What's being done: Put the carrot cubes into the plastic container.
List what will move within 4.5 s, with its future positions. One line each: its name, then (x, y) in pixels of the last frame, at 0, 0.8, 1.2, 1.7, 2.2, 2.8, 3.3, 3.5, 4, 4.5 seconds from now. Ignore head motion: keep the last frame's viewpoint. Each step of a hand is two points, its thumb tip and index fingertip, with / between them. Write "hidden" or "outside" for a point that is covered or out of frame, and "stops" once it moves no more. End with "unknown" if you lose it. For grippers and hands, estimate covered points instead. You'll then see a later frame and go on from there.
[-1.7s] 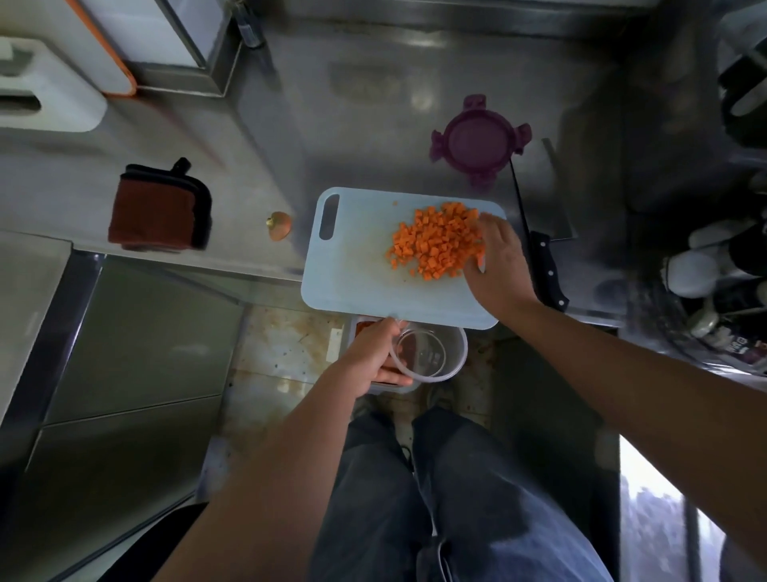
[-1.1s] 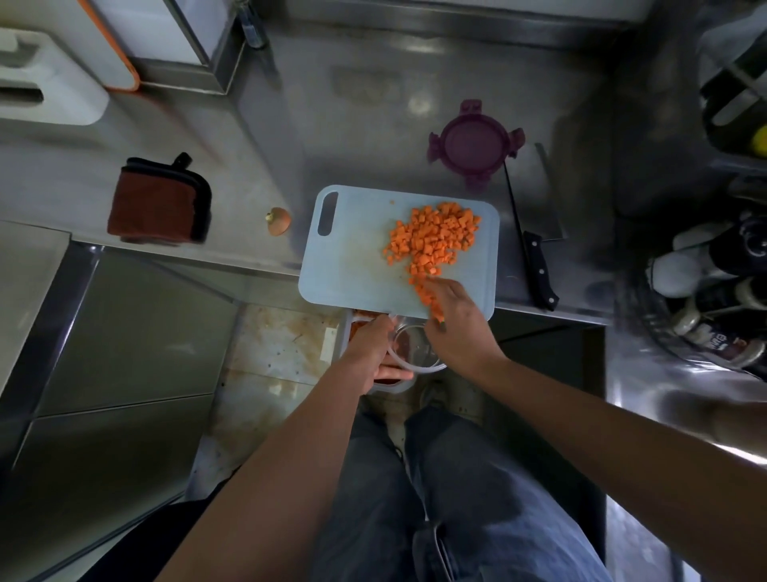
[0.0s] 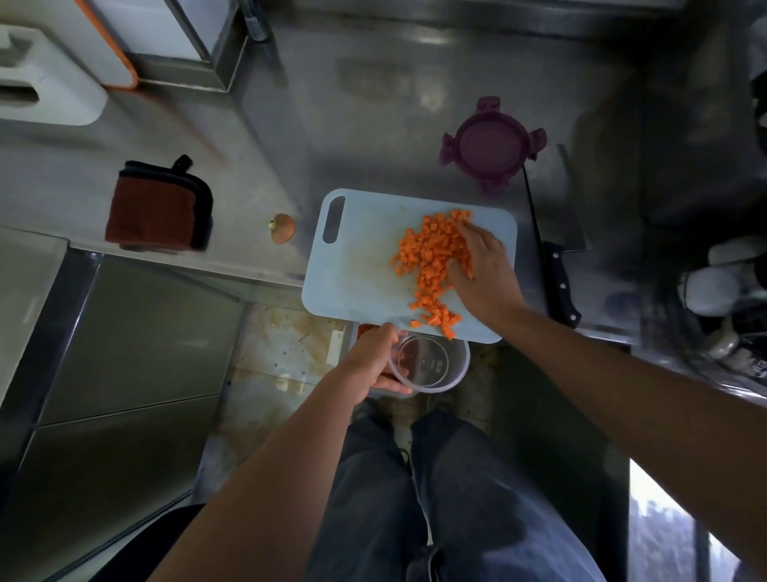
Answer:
clear round plastic container: (428, 359) (424, 356) (420, 356) (409, 353) (407, 352) (413, 354) stops
pile of carrot cubes: (434, 259) (422, 270) (420, 277) (415, 283) (422, 286) (421, 301) (414, 314) (418, 318) stops
left hand: (394, 337)/(410, 340) (388, 333)/(408, 342) (391, 331)/(401, 341) (381, 327)/(391, 340) (383, 330)/(392, 337) stops
right hand: (455, 259)/(461, 221) (427, 339)/(429, 293) (401, 266)/(394, 226) (407, 289)/(393, 276) (400, 319)/(389, 323) (415, 319)/(407, 283) (410, 327)/(394, 301) (429, 274)/(420, 246) (438, 241)/(427, 226) (424, 272)/(410, 246)

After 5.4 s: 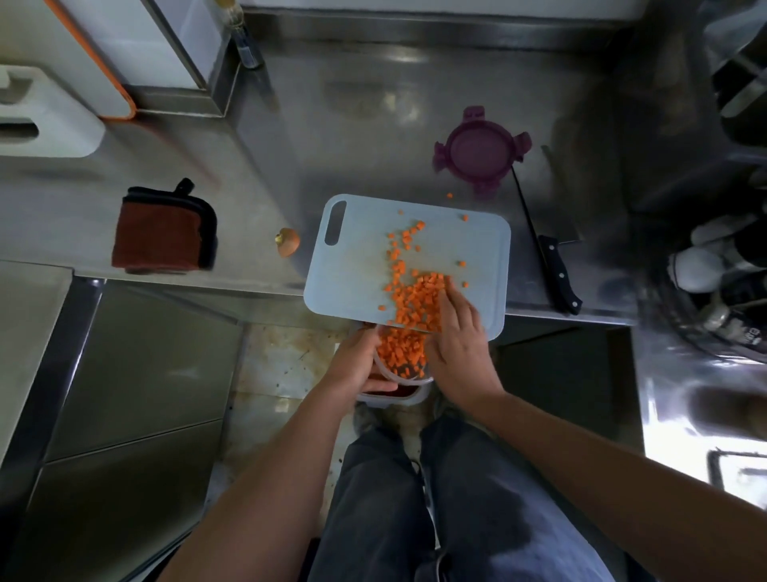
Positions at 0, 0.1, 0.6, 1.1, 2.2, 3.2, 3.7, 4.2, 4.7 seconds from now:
light blue cutting board: (407, 265) (407, 266) (407, 266) (407, 266) (409, 265) (402, 267) (398, 268) (398, 264) (401, 251)
pile of carrot cubes: (412, 319) (411, 320) (408, 326) (401, 334) (405, 346) stops
right hand: (432, 332)/(442, 288) (417, 341)/(421, 293) (427, 321)/(417, 282) (414, 311)/(399, 275) (412, 259)/(407, 217) (427, 316)/(423, 287) (429, 333)/(416, 296) (449, 333)/(453, 290) (443, 340)/(425, 302)

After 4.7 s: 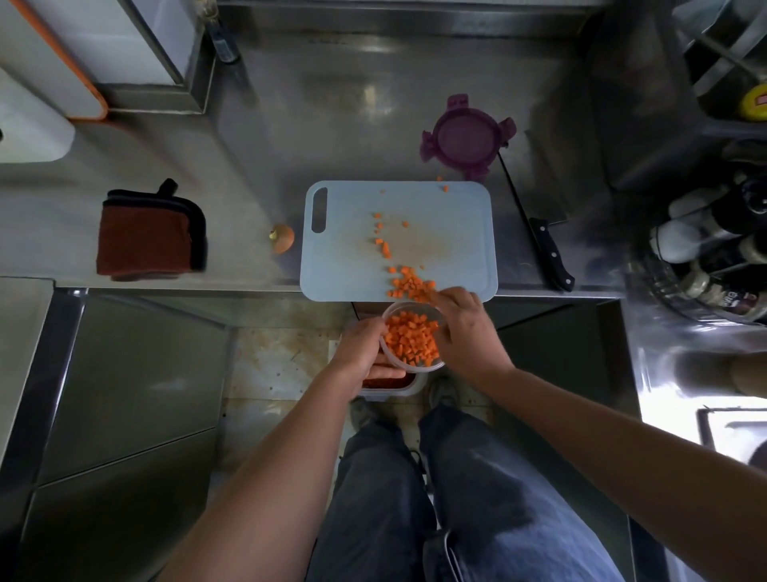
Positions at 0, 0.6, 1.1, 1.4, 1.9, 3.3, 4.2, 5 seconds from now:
light blue cutting board: (399, 240) (395, 243) (395, 243) (395, 243) (395, 243) (395, 243) (390, 251) (389, 253)
clear round plastic container: (415, 336) (402, 337) (401, 337) (395, 336) (396, 337) (400, 336) (409, 315) (425, 227)
pile of carrot cubes: (412, 335) (398, 337) (398, 337) (392, 336) (392, 337) (398, 336) (414, 316) (425, 227)
left hand: (384, 327)/(393, 328) (371, 329)/(380, 328) (370, 327)/(376, 325) (363, 324)/(372, 323) (367, 322)/(372, 321) (369, 323)/(375, 322) (368, 302)/(389, 306) (380, 219)/(396, 237)
right hand: (446, 324)/(426, 289) (418, 323)/(390, 304) (417, 310)/(391, 288) (383, 249)/(370, 204) (400, 308)/(378, 290) (419, 309)/(399, 279) (454, 256)/(440, 241) (460, 196)/(467, 200)

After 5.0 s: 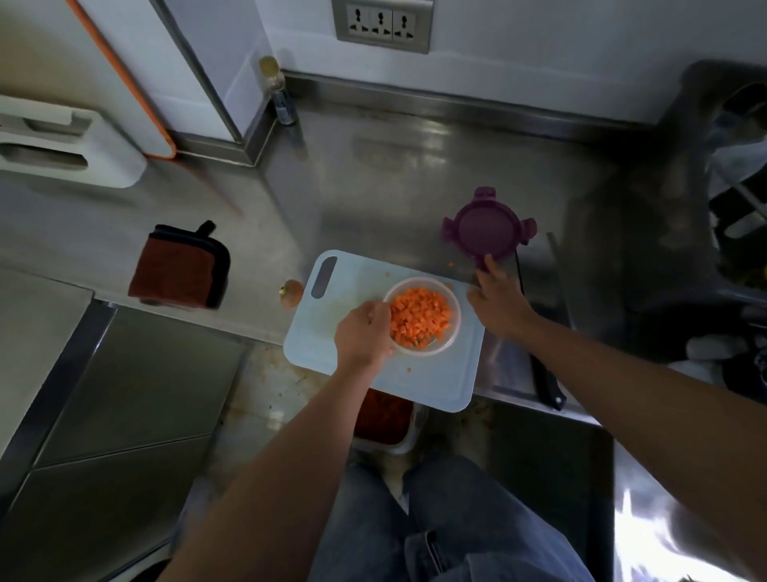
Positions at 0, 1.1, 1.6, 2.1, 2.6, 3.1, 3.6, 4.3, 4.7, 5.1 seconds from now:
purple snap-on lid: (488, 228) (422, 308) (420, 313) (419, 317) (423, 316) (424, 316) (423, 314) (419, 313) stops
left hand: (379, 300)/(393, 317) (388, 299)/(382, 300) (398, 312)/(398, 268) (403, 312)/(408, 284) (422, 284)/(410, 267) (418, 317)/(401, 273) (418, 316)/(402, 269) (404, 304)/(372, 337) stops
right hand: (466, 287)/(477, 288) (451, 302)/(461, 291) (438, 311)/(446, 268) (423, 336)/(441, 287) (413, 335)/(484, 304) (448, 314)/(473, 309) (436, 316)/(453, 332) (436, 313)/(453, 324) (437, 315)/(453, 328) (412, 286)/(416, 269)

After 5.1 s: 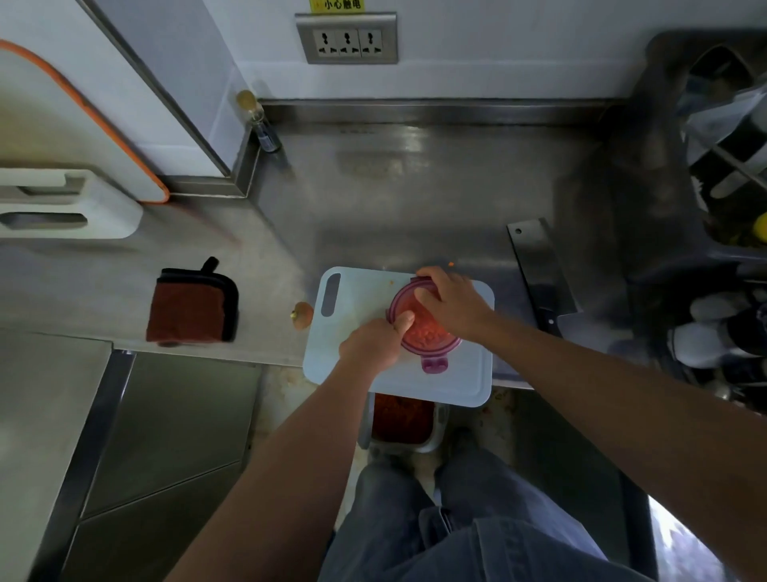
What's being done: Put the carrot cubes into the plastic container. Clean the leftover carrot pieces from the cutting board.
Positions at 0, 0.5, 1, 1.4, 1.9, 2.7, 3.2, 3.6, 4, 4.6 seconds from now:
light blue cutting board: (399, 336) (399, 336) (399, 336) (399, 336) (399, 336) (399, 336) (422, 322) (421, 322) (419, 320) (415, 325)
clear round plastic container: (425, 320) (425, 320) (425, 320) (425, 320) (428, 322) (566, 236) stops
purple snap-on lid: (425, 317) (426, 317) (424, 318) (424, 319) (428, 319) (573, 227) stops
pile of carrot cubes: (425, 323) (425, 323) (425, 323) (425, 323) (430, 322) (567, 236) (559, 239) stops
left hand: (410, 309)/(391, 344) (411, 309)/(392, 350) (412, 307)/(393, 339) (410, 308)/(393, 337) (394, 307)/(378, 309) (439, 308)/(409, 301) (401, 343)/(380, 290) (386, 329)/(371, 289) (384, 330)/(370, 290) (419, 347)/(414, 312)
right hand: (418, 292)/(419, 274) (413, 292)/(419, 279) (422, 371)/(417, 272) (424, 362)/(416, 275) (443, 308)/(457, 321) (567, 251)/(556, 263) (454, 298)/(468, 259) (432, 295)/(420, 260) (433, 341)/(413, 319) (458, 337)/(462, 301)

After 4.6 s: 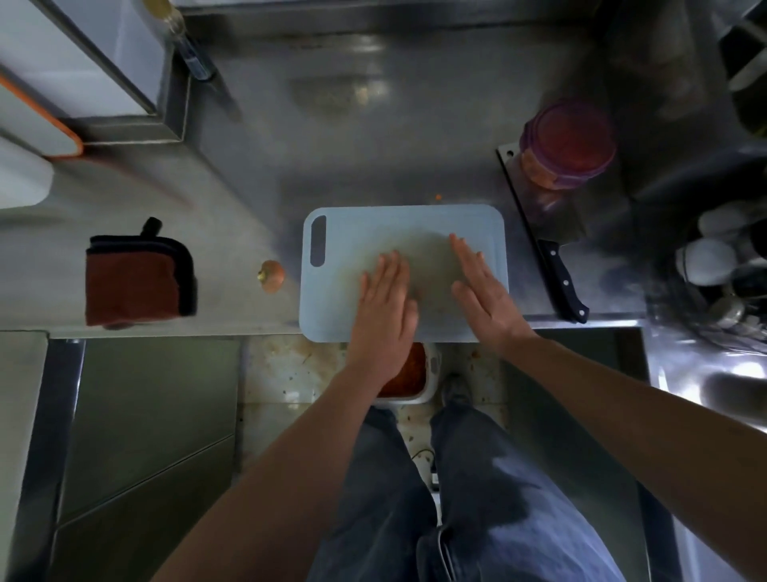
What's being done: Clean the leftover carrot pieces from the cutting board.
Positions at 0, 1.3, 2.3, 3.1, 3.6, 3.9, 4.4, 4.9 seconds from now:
light blue cutting board: (404, 272) (406, 274) (406, 274) (406, 274) (404, 273) (415, 247) (401, 247) (401, 247)
carrot top end: (271, 276) (271, 276) (271, 276) (271, 276) (271, 276) (271, 276) (273, 284) (287, 349)
left hand: (411, 297)/(401, 259) (393, 331)/(429, 338) (391, 335)/(431, 345) (397, 333)/(432, 343) (387, 335)/(425, 345) (323, 351)/(364, 351) (278, 343)/(320, 345) (282, 331)/(301, 325)
right hand: (454, 281)/(454, 240) (450, 348)/(418, 320) (449, 308)/(437, 263) (442, 334)/(421, 323) (436, 336)/(417, 312) (420, 282)/(408, 273) (274, 294)/(263, 273) (277, 342)/(260, 327)

